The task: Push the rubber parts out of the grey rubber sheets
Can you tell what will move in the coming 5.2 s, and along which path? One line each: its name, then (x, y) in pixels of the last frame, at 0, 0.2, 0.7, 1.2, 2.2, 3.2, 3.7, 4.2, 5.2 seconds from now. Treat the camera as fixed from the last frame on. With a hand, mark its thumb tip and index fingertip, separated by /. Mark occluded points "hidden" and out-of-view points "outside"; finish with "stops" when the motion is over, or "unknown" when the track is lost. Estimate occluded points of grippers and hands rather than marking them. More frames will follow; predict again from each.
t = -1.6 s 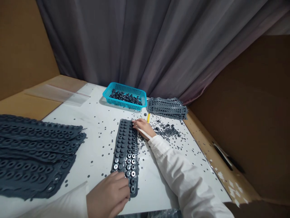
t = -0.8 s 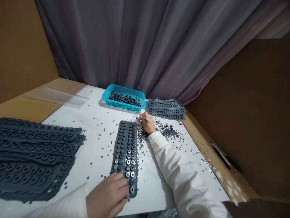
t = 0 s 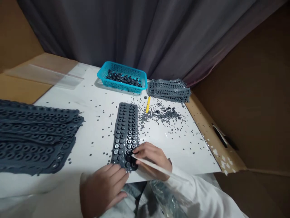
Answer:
thin white stick tool: (159, 169) (159, 191) (158, 197) (161, 190) (158, 198) (162, 179) (163, 187) (160, 181) (164, 187)
left hand: (130, 186)/(129, 178) (125, 193)/(131, 181) (121, 187)/(131, 179) (121, 186)/(132, 179) (121, 186)/(132, 179) (120, 186)/(131, 179) (121, 178)/(125, 178) (111, 170)/(115, 160) (121, 180)/(128, 170)
right hand: (137, 161)/(136, 159) (138, 181)/(136, 177) (134, 176)/(138, 178) (138, 176)/(136, 175) (134, 175)/(139, 179) (141, 171)/(139, 169) (141, 191)/(137, 185) (137, 177)/(135, 175) (141, 167)/(135, 163)

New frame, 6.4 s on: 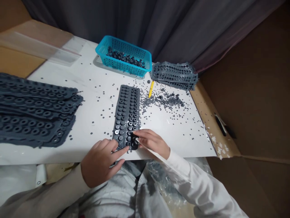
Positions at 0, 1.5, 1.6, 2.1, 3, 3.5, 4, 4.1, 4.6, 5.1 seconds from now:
thin white stick tool: (157, 155) (156, 147) (157, 147) (156, 139) (152, 120) (151, 122) (152, 116) (152, 116) (153, 111) (152, 115)
right hand: (139, 145)/(137, 144) (138, 134)/(136, 134) (137, 137)/(136, 136) (139, 127)/(137, 126) (137, 117)/(136, 116) (136, 114)/(133, 114) (138, 112)/(137, 111) (137, 112)/(136, 112) (140, 106)/(139, 106) (138, 112)/(137, 111)

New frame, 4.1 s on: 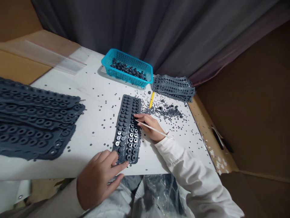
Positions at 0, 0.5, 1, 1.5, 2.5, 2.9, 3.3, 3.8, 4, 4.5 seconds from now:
thin white stick tool: (153, 128) (154, 123) (153, 127) (154, 129) (153, 126) (153, 121) (152, 122) (152, 118) stops
right hand: (138, 124)/(137, 123) (142, 117)/(140, 118) (140, 123)/(138, 123) (138, 124)/(136, 123) (139, 120)/(137, 120) (140, 114)/(139, 114) (138, 115)/(137, 115) (139, 112)/(138, 111) stops

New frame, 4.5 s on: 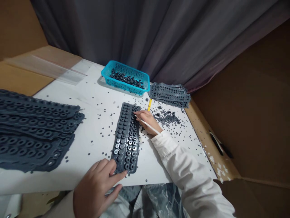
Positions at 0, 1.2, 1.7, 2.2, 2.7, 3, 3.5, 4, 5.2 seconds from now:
thin white stick tool: (149, 126) (150, 123) (149, 120) (149, 120) (149, 128) (151, 121) (149, 118) (151, 120) (171, 116)
left hand: (117, 180)/(127, 172) (117, 180)/(126, 171) (116, 179)/(127, 172) (116, 179)/(127, 172) (117, 179)/(127, 173) (117, 179)/(127, 173) (116, 179)/(127, 172) (116, 179)/(127, 173) (125, 117)/(124, 110)
right hand: (136, 119)/(134, 118) (139, 114)/(136, 115) (139, 119)/(138, 119) (138, 119)/(137, 119) (136, 120)/(134, 120) (141, 112)/(139, 112) (139, 116)/(138, 117) (142, 110)/(139, 111) (161, 111)/(157, 112)

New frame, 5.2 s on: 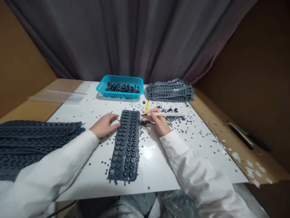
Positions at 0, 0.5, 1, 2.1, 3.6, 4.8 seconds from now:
grey rubber sheet: (126, 144) (126, 141) (126, 129) stops
thin white stick tool: (165, 114) (168, 115) (168, 116) (147, 170) (148, 158) (145, 146)
left hand: (121, 124)/(120, 118) (127, 108)/(126, 107) (122, 122)/(122, 120) (112, 160)/(119, 159) stops
right hand: (152, 112)/(151, 113) (154, 111)/(152, 112) (148, 117)/(147, 116) (125, 161)/(124, 160) (125, 155)/(123, 153) (126, 144)/(123, 144)

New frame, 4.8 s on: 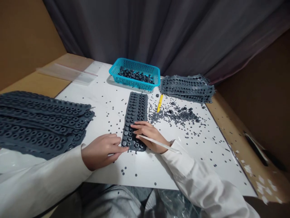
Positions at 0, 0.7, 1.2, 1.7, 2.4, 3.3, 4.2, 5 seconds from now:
thin white stick tool: (158, 143) (157, 137) (155, 125) (155, 123) (154, 118) (154, 117) (155, 105) (154, 102)
right hand: (137, 137)/(134, 136) (137, 131)/(134, 130) (138, 122)/(135, 120) (139, 117)/(137, 117) (139, 117)/(137, 116) (139, 110)/(137, 111) (142, 101)/(141, 101) (142, 99)/(140, 98)

